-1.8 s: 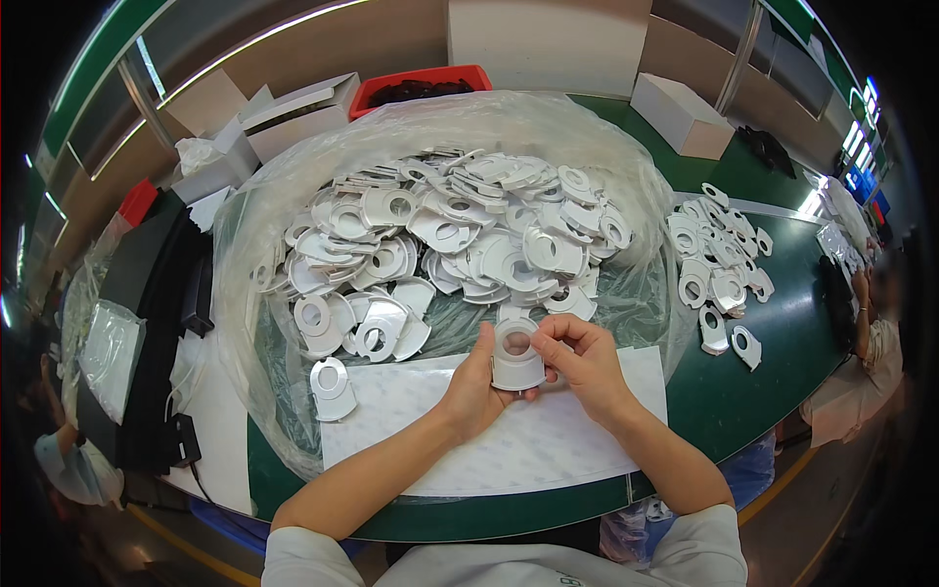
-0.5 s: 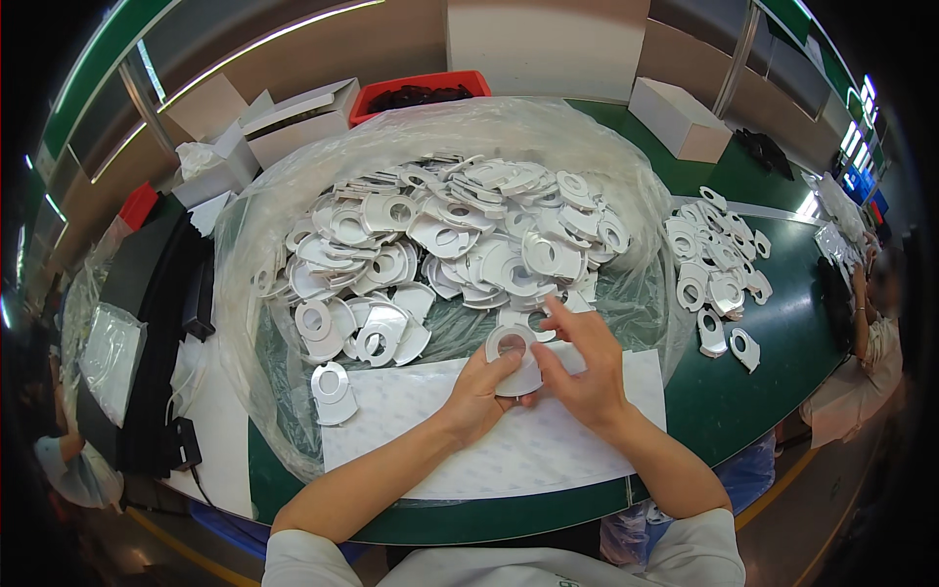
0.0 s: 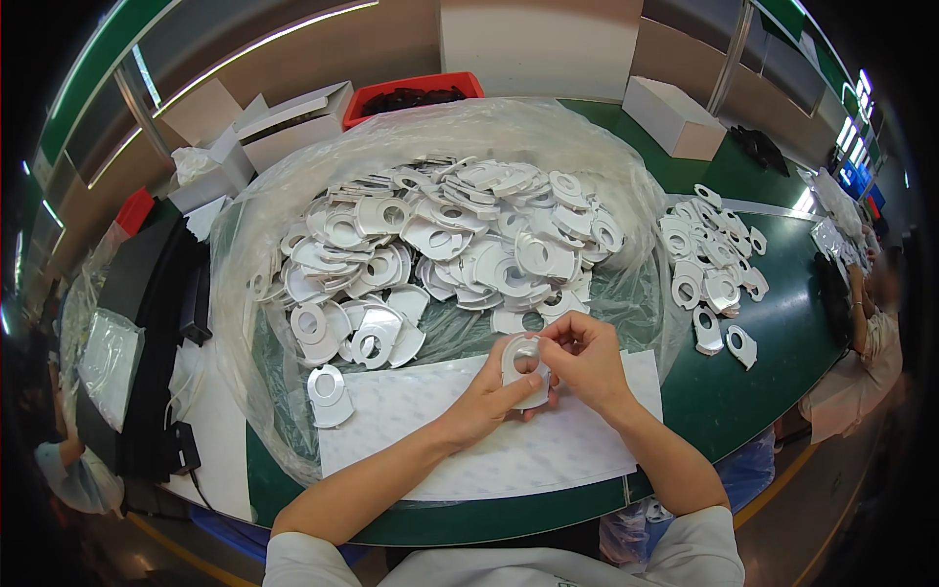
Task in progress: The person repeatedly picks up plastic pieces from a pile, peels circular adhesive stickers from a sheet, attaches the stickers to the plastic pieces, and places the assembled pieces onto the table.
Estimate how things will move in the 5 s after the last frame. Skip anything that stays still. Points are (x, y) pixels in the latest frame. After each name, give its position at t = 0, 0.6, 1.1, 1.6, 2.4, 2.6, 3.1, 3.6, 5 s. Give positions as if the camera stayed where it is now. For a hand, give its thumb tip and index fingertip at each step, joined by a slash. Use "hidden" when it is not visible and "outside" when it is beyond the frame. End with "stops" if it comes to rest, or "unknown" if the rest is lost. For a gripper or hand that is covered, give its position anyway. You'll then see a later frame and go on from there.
white plastic piece with round hole: (525, 371) (528, 373) (578, 298) hidden hidden hidden hidden hidden hidden
white plastic piece with round hole: (376, 336) (376, 336) (376, 336) (367, 317) (484, 333) (482, 345) (490, 345) (504, 363) (502, 364)
left hand: (536, 371)/(538, 343) (543, 407)/(544, 340) (531, 374)/(523, 319) (368, 359)/(369, 358) (440, 298)/(490, 315) (446, 318)/(480, 339) (450, 319)/(498, 325) (465, 325)/(530, 348) (507, 354)/(524, 346)
right hand: (540, 341)/(540, 343) (532, 368)/(563, 356) (617, 286)/(609, 283) (526, 401)/(525, 379) (532, 411)/(528, 384) (527, 412)/(528, 382) (523, 463)/(528, 452) (526, 348)/(521, 347) (524, 353)/(521, 350)

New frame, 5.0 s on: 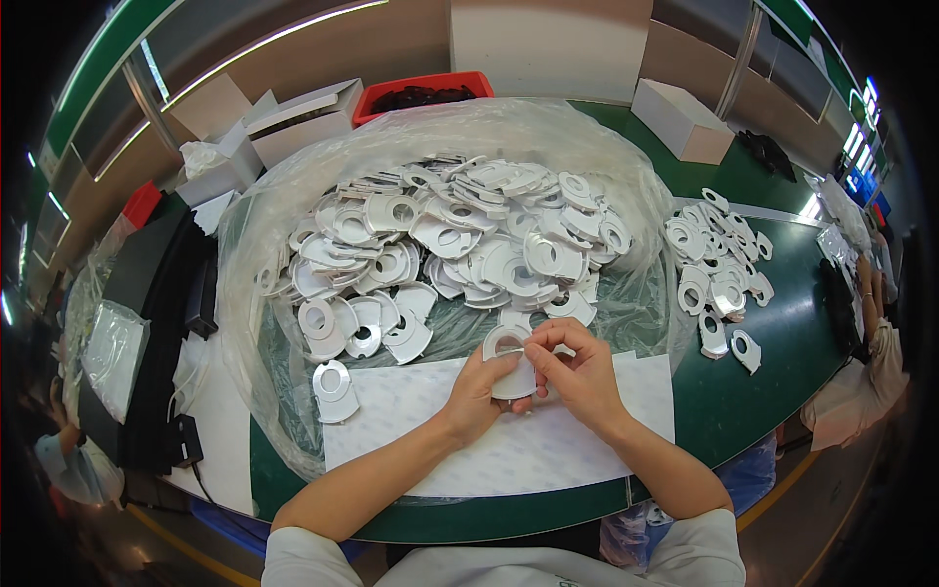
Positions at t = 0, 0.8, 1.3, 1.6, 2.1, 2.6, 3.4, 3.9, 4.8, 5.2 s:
white plastic piece with round hole: (509, 362) (526, 373) (527, 375) (527, 369) hidden hidden hidden hidden hidden hidden
white plastic piece with round hole: (406, 338) (406, 338) (406, 338) (406, 338) (406, 338) (450, 349) (514, 365) (515, 361) (520, 369) (520, 370)
glossy white sticker sheet: (533, 429) (533, 429) (533, 429) (533, 429) (533, 429) (527, 403) stops
left hand: (514, 353)/(531, 346) (519, 352)/(538, 341) (483, 321)/(537, 329) (492, 317)/(546, 335) (420, 355)/(400, 338) (412, 351)/(418, 327) (507, 358)/(518, 346) (481, 328)/(535, 337) (485, 331)/(543, 353) (486, 331)/(541, 353)
right hand: (532, 352)/(528, 349) (544, 345)/(549, 352) (544, 364)/(567, 358) (556, 346)/(559, 347) (610, 303)/(608, 286) (545, 431)/(534, 399) (537, 460)/(534, 430) (541, 465)/(535, 450) (546, 357)/(558, 348) (546, 359)/(556, 352)

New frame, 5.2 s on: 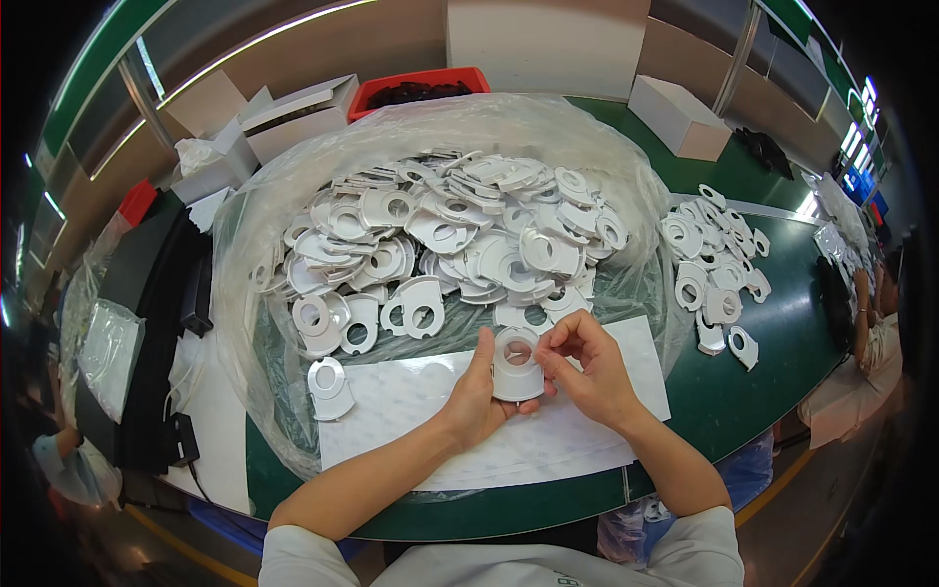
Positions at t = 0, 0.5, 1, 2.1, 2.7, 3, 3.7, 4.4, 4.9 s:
white plastic piece with round hole: (516, 365) (515, 365) (530, 375) (726, 216) hidden hidden hidden hidden hidden
white plastic piece with round hole: (421, 308) (421, 308) (421, 308) (421, 308) (435, 315) (485, 345) (495, 341) (508, 355) (509, 355)
glossy white sticker sheet: (528, 399) (528, 399) (528, 399) (528, 399) (540, 404) (557, 408) stops
left hand: (482, 327)/(538, 349) (524, 354)/(534, 351) (536, 359)/(548, 353) (483, 340)/(464, 322) (474, 330)/(446, 336) (472, 284)/(506, 339) (461, 314)/(506, 321) (472, 320)/(535, 340) (474, 320)/(531, 340)
right hand: (542, 355)/(552, 347) (540, 363)/(545, 353) (553, 352)/(550, 347) (715, 256)/(711, 243) (508, 431)/(506, 397) (529, 437)/(523, 403) (530, 442)/(524, 425) (535, 343)/(548, 336) (535, 344)/(549, 341)

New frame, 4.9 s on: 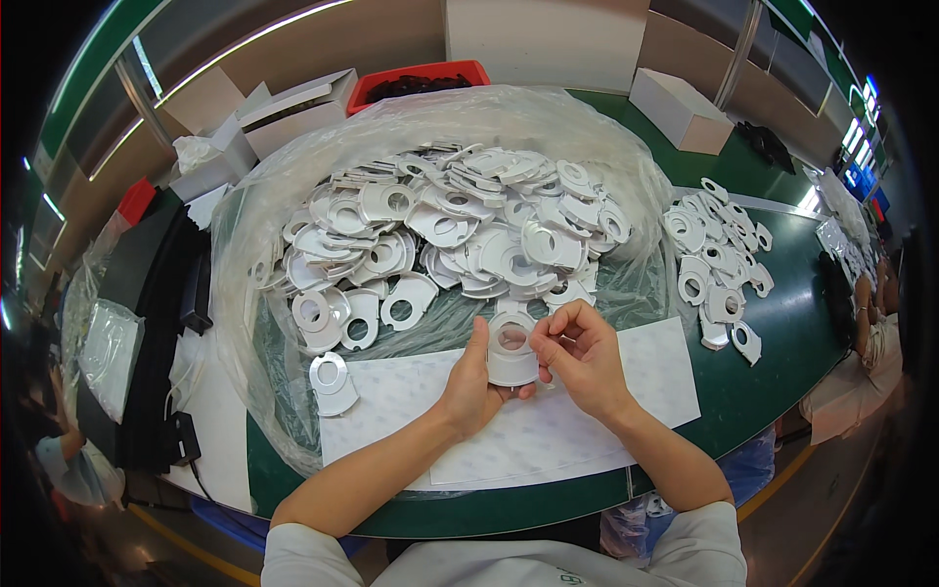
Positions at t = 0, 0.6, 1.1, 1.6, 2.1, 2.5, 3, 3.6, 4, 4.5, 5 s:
white plastic piece with round hole: (512, 351) (511, 351) (526, 359) (531, 365) (586, 276) hidden hidden hidden hidden hidden hidden
white plastic piece with round hole: (333, 383) (333, 383) (333, 383) (333, 383) (333, 383) (328, 368) (323, 347) (507, 341) (510, 350) stops
left hand: (475, 314)/(534, 334) (517, 341)/(523, 340) (535, 351)/(540, 337) (488, 315)/(551, 342) (510, 302)/(529, 297) (364, 359)/(328, 356) (336, 382)/(310, 343) (474, 314)/(522, 320) (470, 321)/(530, 326) (476, 321)/(536, 337) (475, 321)/(537, 338)
right hand: (537, 338)/(552, 335) (537, 348)/(543, 341) (550, 335)/(544, 328) (533, 360)/(565, 345) (634, 271)/(632, 264) (616, 286)/(615, 264) (530, 442)/(532, 424) (530, 447)/(531, 440) (555, 389)/(572, 371) (542, 341)/(554, 333) (539, 342)/(554, 333)

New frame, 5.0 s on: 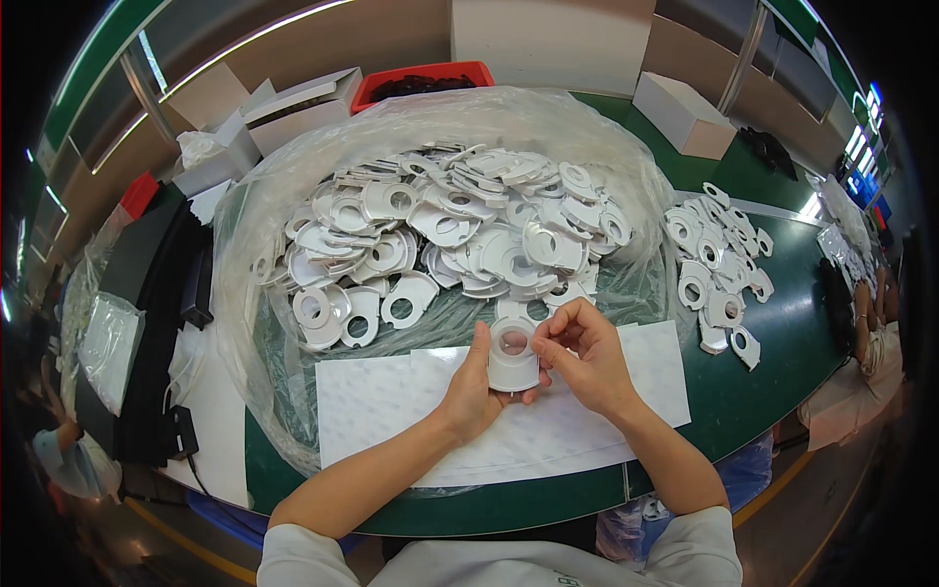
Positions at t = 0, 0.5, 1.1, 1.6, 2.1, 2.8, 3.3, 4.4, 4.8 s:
white plastic piece with round hole: (512, 355) (510, 356) (525, 367) (527, 371) (650, 236) hidden hidden hidden hidden
white plastic piece with round hole: (408, 299) (408, 299) (408, 299) (408, 299) (408, 299) (410, 296) (489, 330) (511, 350) (510, 351)
glossy white sticker sheet: (552, 398) (552, 398) (552, 398) (552, 398) (552, 398) (558, 408) (565, 411) stops
left hand: (475, 321)/(537, 338) (515, 344)/(529, 343) (528, 346)/(540, 341) (483, 316)/(545, 343) (492, 290)/(509, 294) (403, 326)/(401, 317) (465, 296)/(495, 326) (474, 318)/(534, 333) unknown
right hand: (539, 343)/(553, 334) (536, 350)/(544, 339) (547, 340)/(546, 340) (540, 365)/(565, 352) (677, 258)/(672, 249) (521, 387)/(530, 358) (526, 399)/(530, 376) (546, 339)/(555, 306) (537, 337)/(548, 314)

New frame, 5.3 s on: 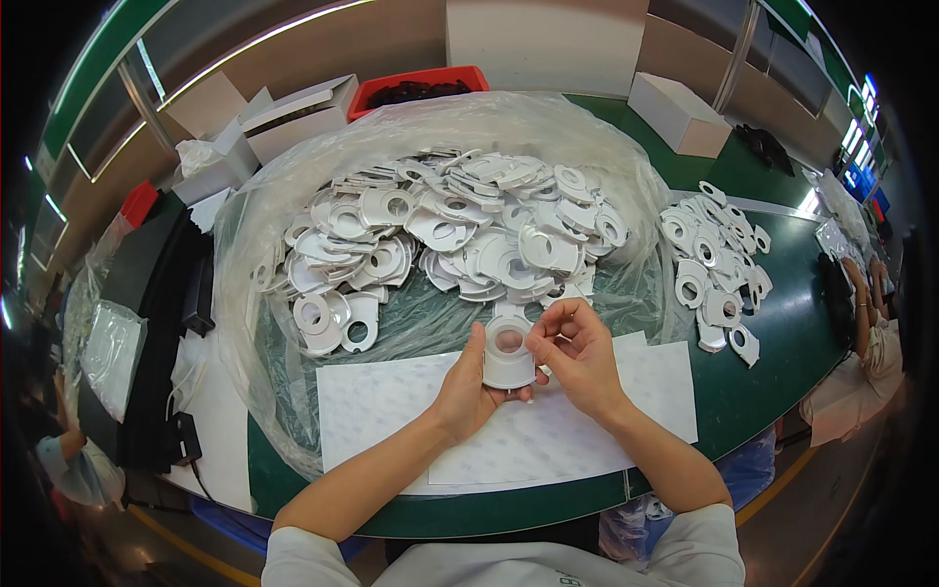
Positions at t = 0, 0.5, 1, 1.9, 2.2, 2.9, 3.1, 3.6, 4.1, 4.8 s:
white plastic piece with round hole: (508, 354) (508, 353) (509, 354) (523, 365) (531, 375) (609, 273) hidden hidden hidden hidden
white plastic piece with round hole: (315, 321) (315, 321) (315, 321) (315, 321) (315, 321) (315, 321) (335, 322) (400, 323) (495, 324) (486, 338)
left hand: (473, 321)/(532, 336) (474, 322)/(532, 336) (480, 323)/(533, 339) (528, 355)/(544, 353) (493, 340)/(553, 365) (502, 319)/(520, 324) (370, 303)/(336, 306) (356, 316)/(341, 311) (503, 327)/(501, 336) (453, 314)/(496, 318)
right hand: (533, 339)/(544, 321) (533, 338)/(544, 322) (531, 341)/(543, 325) (546, 342)/(541, 333) (531, 351)/(556, 346) (651, 265)/(646, 262) (722, 247)/(715, 236) (507, 437)/(505, 409) (523, 444)/(515, 414) (525, 446)/(519, 417)

